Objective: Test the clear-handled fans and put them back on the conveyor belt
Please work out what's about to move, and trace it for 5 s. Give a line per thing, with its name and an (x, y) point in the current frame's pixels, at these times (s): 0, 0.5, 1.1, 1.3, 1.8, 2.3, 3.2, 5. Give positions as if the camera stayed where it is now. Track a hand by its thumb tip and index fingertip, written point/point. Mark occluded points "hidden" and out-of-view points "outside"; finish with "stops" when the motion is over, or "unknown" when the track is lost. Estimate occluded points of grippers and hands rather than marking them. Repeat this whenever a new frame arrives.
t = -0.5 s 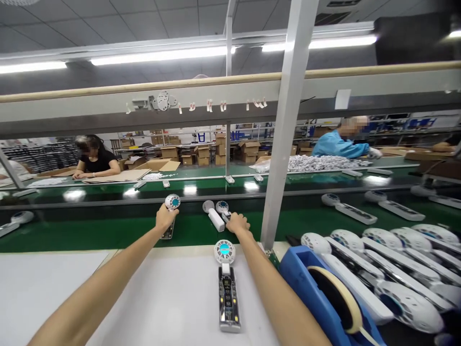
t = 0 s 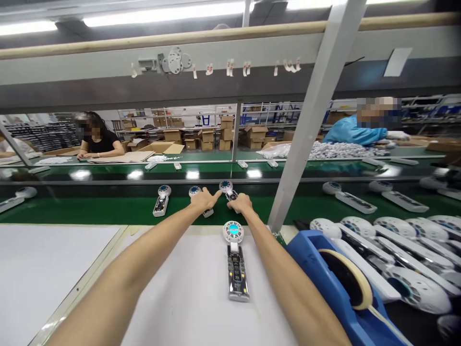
white clear-handled fan: (202, 202) (183, 201) hidden hidden (132, 129) (133, 126) (135, 130) (167, 182)
white clear-handled fan: (230, 195) (234, 169) (237, 144) (228, 144) (211, 149) (207, 150) (202, 148) (216, 187)
left hand: (213, 195)/(205, 193) (199, 192)/(197, 195) (192, 171)/(186, 152) (189, 175)/(181, 150) (188, 176)/(185, 154) (189, 175)/(185, 155) (186, 171)/(180, 157) (181, 180)/(177, 175)
right hand: (230, 199)/(234, 199) (232, 167)/(230, 174) (233, 160)/(237, 147) (221, 162)/(231, 146) (209, 168)/(213, 147) (210, 168)/(216, 149) (213, 168)/(218, 149) (210, 192)/(214, 191)

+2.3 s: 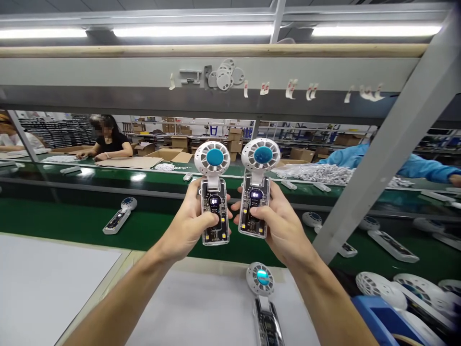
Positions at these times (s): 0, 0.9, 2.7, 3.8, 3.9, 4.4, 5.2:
white clear-handled fan: (213, 193) (205, 191) (186, 210) (163, 223) stops
white clear-handled fan: hidden hidden (253, 227) (216, 231) stops
white clear-handled fan: (328, 235) hidden hidden (236, 211) (223, 200) (194, 197) (198, 196)
white clear-handled fan: (389, 240) (389, 240) (389, 240) (389, 240) (389, 240) (274, 225) (249, 201)
left hand: (225, 215)/(214, 183) (222, 211)/(210, 185) (199, 205)/(194, 197) (209, 210)/(208, 216) (221, 206)/(223, 212) (196, 194)/(199, 191) (202, 204)/(203, 191)
right hand: (249, 205)/(252, 178) (254, 207)/(253, 177) (229, 220)/(234, 219) (236, 215)/(236, 222) (228, 213)/(228, 213) (268, 227)/(276, 222) (247, 205)/(244, 204)

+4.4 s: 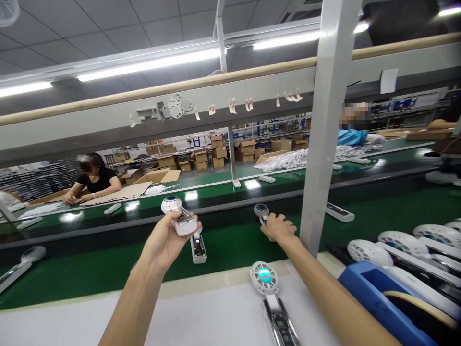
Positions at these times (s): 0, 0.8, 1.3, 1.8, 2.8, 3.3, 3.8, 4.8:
white clear-handled fan: (268, 220) (233, 205) (224, 202) (221, 205) (220, 208) (220, 210) stops
left hand: (182, 212)/(184, 208) (188, 220)/(187, 208) (187, 222)/(185, 206) (192, 224)/(192, 206) (195, 231)/(192, 205) (196, 233)/(191, 202) stops
right hand: (263, 224)/(269, 217) (232, 209)/(230, 209) (231, 216)/(225, 204) (228, 220)/(223, 204) (228, 223)/(222, 204) (229, 223)/(223, 205) (229, 223)/(222, 207) (227, 228)/(220, 201)

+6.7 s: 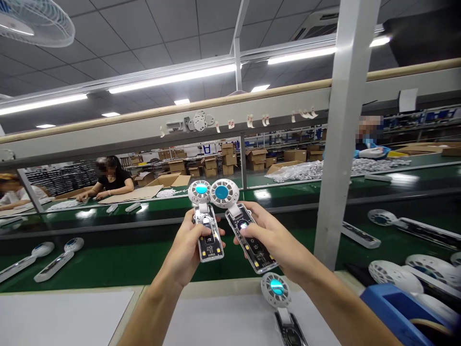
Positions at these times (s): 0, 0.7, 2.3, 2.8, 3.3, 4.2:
white clear-handled fan: (206, 221) (205, 219) (178, 225) (172, 229) (170, 222) (182, 222)
white clear-handled fan: (243, 226) (250, 219) (240, 231) hidden hidden (222, 232)
left hand: (214, 227)/(209, 211) (215, 227)/(209, 210) (199, 210)/(191, 210) (190, 211)/(187, 211) (194, 220)/(188, 208) (191, 230)/(189, 214)
right hand: (239, 225)/(234, 207) (244, 219)/(239, 203) (249, 211)/(252, 208) unknown

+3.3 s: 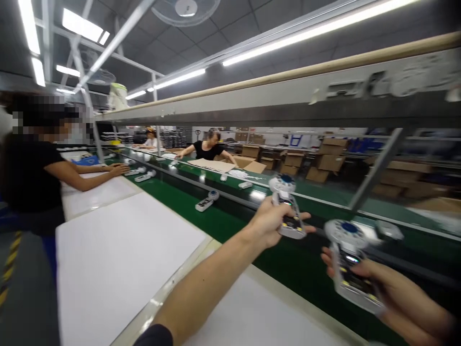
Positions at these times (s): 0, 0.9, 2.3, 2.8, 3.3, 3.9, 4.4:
white clear-handled fan: (287, 207) (283, 211) (209, 198) stops
white clear-handled fan: hidden (362, 258) (249, 215) stops
white clear-handled fan: (207, 201) (207, 201) hidden (219, 151) (387, 180) (397, 181) (413, 180)
white clear-handled fan: hidden hidden (283, 240) (353, 200) hidden hidden hidden
left hand: (295, 216)/(287, 199) (281, 223)/(280, 206) unknown

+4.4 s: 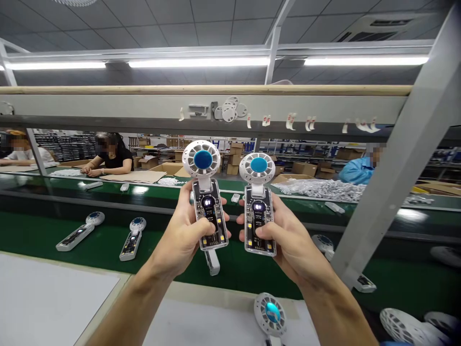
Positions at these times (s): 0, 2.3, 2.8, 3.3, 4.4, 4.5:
white clear-handled fan: (207, 195) (194, 240) (170, 243) stops
white clear-handled fan: hidden (265, 264) (225, 262) stops
white clear-handled fan: (211, 258) (211, 258) (172, 252) (144, 249) (221, 199) (217, 198)
white clear-handled fan: (344, 264) (344, 264) (274, 259) (262, 252) (283, 208) (275, 206)
left hand: (220, 224)/(205, 182) (195, 232)/(189, 238) unknown
right hand: (252, 226)/(249, 194) (233, 240)/(239, 242) (253, 252)/(257, 252) (242, 240)/(246, 242) (268, 225)/(268, 183) (264, 225)/(265, 184)

